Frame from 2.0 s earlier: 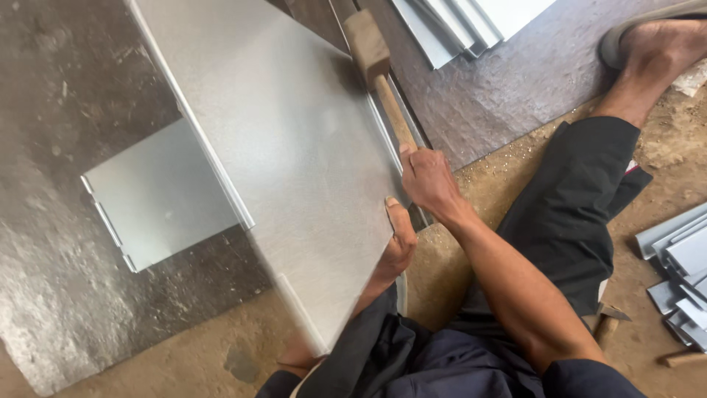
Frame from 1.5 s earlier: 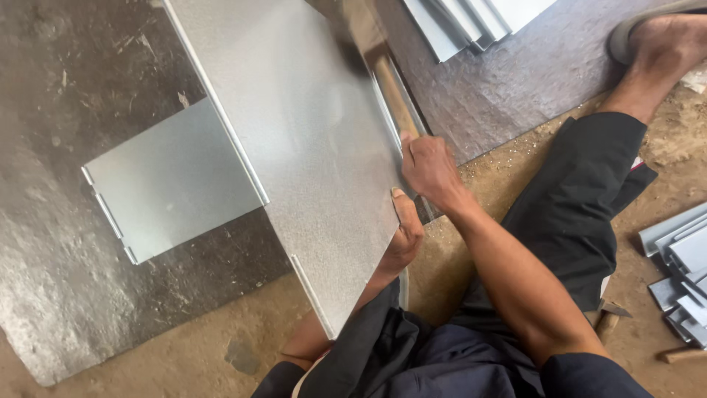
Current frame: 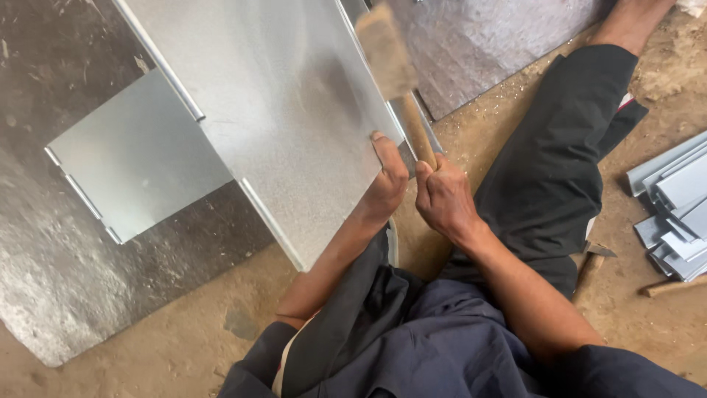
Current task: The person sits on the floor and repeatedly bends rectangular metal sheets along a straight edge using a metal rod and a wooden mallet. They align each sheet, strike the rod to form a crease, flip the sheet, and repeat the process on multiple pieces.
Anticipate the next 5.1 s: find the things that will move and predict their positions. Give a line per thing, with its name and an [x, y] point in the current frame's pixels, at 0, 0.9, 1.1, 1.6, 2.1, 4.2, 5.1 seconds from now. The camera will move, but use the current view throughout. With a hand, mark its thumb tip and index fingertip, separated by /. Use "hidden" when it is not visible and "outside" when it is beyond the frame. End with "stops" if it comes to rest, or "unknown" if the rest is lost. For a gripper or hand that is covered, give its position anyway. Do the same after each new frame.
wooden mallet: [403, 92] [438, 140] [443, 140] [447, 125] [398, 15] [458, 124] [472, 97]
thin metal rod: [367, 63] [367, 63] [367, 63] [367, 63] [367, 63] [367, 63] [350, 64]
metal sheet with folded tabs: [274, 94] [267, 101] [213, 111] [282, 109] [271, 107] [276, 112] [226, 87]
left hand: [387, 139]/[382, 138] [383, 145]/[377, 141] [336, 158]/[338, 155] [363, 162]/[360, 156] [375, 106]/[329, 16] [375, 103]/[337, 27] [294, 148]/[294, 156]
right hand: [418, 161]/[427, 179] [453, 206]/[457, 224] [460, 201]/[466, 221] [455, 186]/[460, 207] [409, 96]/[419, 129] [464, 183]/[467, 210] [460, 115]/[464, 98]

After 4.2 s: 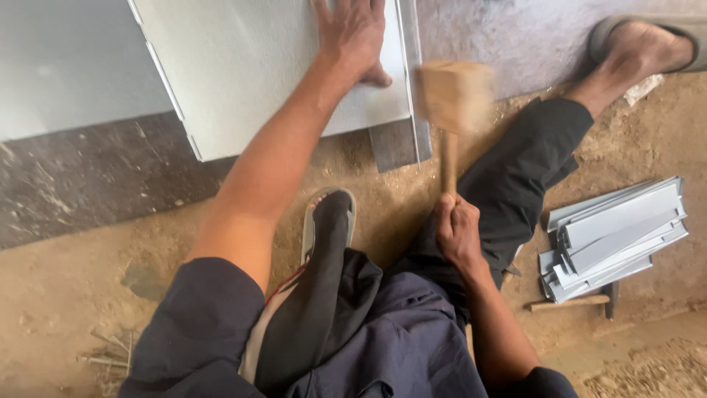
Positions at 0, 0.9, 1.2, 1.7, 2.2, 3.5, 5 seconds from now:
wooden mallet: [451, 133] [471, 113] stops
thin metal rod: [409, 77] [405, 36] [447, 88] [499, 153] [498, 158] [472, 107] outside
metal sheet with folded tabs: [271, 50] outside outside [299, 13] [273, 8] outside [46, 25]
left hand: [385, 84]/outside [296, 102]/[294, 110] [220, 46]/[224, 50] [311, 158]/[322, 167] [289, 113]/[283, 89] outside [378, 49]/[381, 35]
right hand: [451, 191]/[443, 216] [471, 127]/[478, 112] [487, 102]/[508, 104] [418, 151]/[444, 156] [419, 153]/[439, 168] [540, 216]/[536, 231] outside

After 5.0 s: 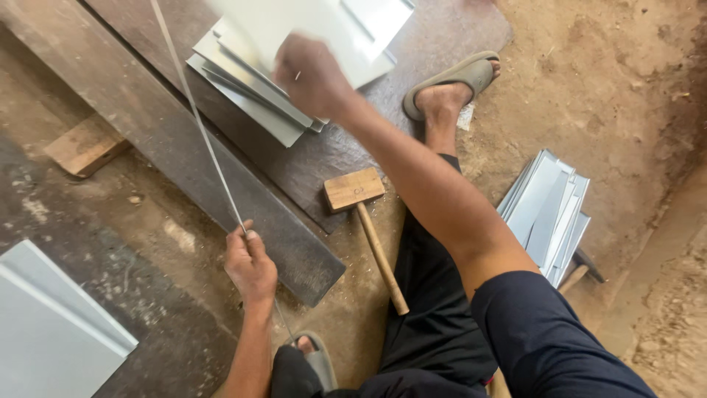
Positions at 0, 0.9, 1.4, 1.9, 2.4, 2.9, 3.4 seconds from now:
wooden mallet: [362, 212] [362, 212] [362, 212] [362, 212] [362, 212] [356, 220] [346, 227]
thin metal rod: [208, 138] [301, 162] [245, 200] [253, 218] [291, 232] stops
metal sheet with folded tabs: [298, 22] [276, 146] [188, 250] [161, 274] stops
left hand: [249, 233]/[247, 221] [216, 197]/[203, 193] [98, 351]/[84, 345] [227, 254]/[200, 228] [266, 214]/[258, 195] [268, 219]/[260, 203] [270, 220]/[260, 207]
right hand: [274, 74]/[280, 70] [368, 294]/[371, 320] [346, 300]/[354, 317] [339, 300]/[350, 318] [346, 300]/[354, 318] [367, 249]/[369, 262] [329, 255]/[341, 261]

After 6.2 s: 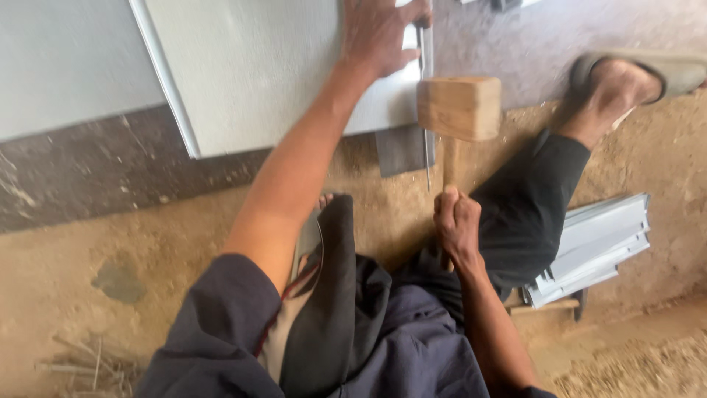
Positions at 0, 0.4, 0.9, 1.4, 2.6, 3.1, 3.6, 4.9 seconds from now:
wooden mallet: [453, 142] outside outside outside outside [475, 9] [456, 29] [452, 23]
thin metal rod: [424, 138] [432, 37] [422, 22] [418, 17] [420, 16] [431, 63] stops
metal sheet with folded tabs: [278, 50] [283, 42] [276, 37] [279, 35] stops
left hand: [413, 53]/[419, 10] [427, 38]/[412, 15] [424, 42]/[412, 15] [424, 39]/[414, 10] [426, 38]/[415, 12] [404, 64]/outside [398, 67]/outside [398, 68]/outside
right hand: [451, 188]/[443, 213] [462, 84]/[444, 104] [441, 33]/[443, 71] [438, 34]/[441, 73] [450, 33]/[440, 76] [461, 93]/[447, 126] [447, 112]/[448, 146] [447, 108]/[447, 143]

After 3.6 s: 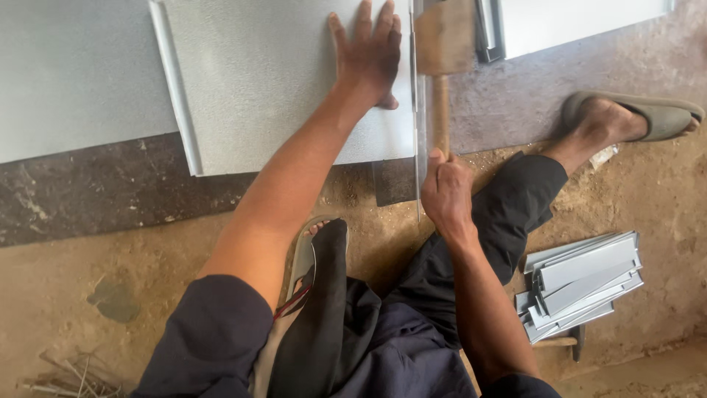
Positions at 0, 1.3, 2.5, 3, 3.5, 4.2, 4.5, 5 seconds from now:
wooden mallet: [441, 77] [439, 72] [439, 126] [437, 89] [448, 61] [431, 117] [428, 124] [427, 177]
metal sheet with folded tabs: [287, 77] [287, 73] [288, 78] [291, 73] [291, 74] [299, 78] [305, 80] [258, 97]
left hand: [392, 108]/[392, 13] [392, 109]/[392, 15] [396, 110]/[394, 17] [394, 107]/[391, 16] [395, 106]/[392, 12] [393, 139]/[390, 115] [300, 159]/[318, 157] [336, 179]/[334, 166]
right hand: [435, 148]/[437, 179] [435, 145]/[436, 177] [438, 191]/[433, 214] [438, 161]/[438, 189] [443, 136]/[439, 166] [429, 181]/[432, 207] [422, 183]/[426, 210] [420, 237]/[409, 255]

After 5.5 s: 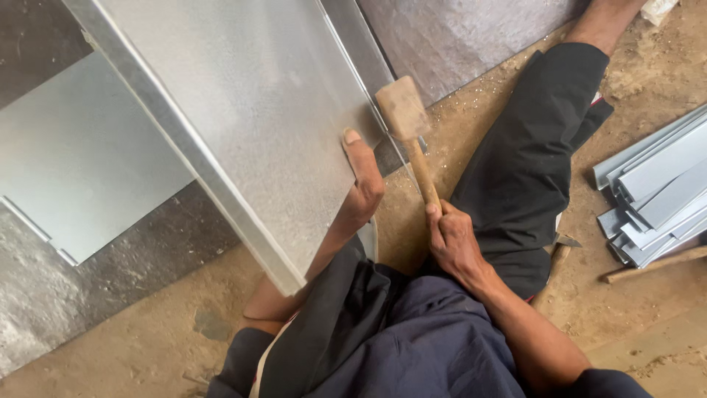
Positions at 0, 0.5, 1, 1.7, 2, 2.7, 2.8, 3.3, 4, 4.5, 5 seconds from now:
wooden mallet: [411, 139] [409, 137] [385, 99] [403, 95] [383, 77] [356, 23] [350, 29] outside outside [334, 7] [410, 76]
metal sheet with folded tabs: [249, 105] [248, 105] [238, 95] [237, 97] [248, 98] [247, 87] [244, 88] [241, 78] [222, 77] [215, 73] [249, 105]
left hand: [349, 138]/[346, 133] [352, 139]/[352, 146] [347, 143]/[342, 151] [350, 144]/[357, 162] [345, 148]/[344, 146] [350, 149]/[349, 144] [349, 148]/[346, 142] [350, 152]/[348, 143] [344, 141]/[339, 141] [341, 147]/[336, 139] [273, 157]/[280, 150]
right hand: [431, 207]/[431, 220] [431, 203]/[432, 217] [412, 171]/[421, 192] [408, 159]/[414, 177] [398, 142]/[403, 159] [382, 112]/[391, 135] [378, 105]/[388, 129] [366, 72]/[379, 101] [353, 63]/[369, 98] [379, 87]/[387, 106] [430, 147]/[434, 175]

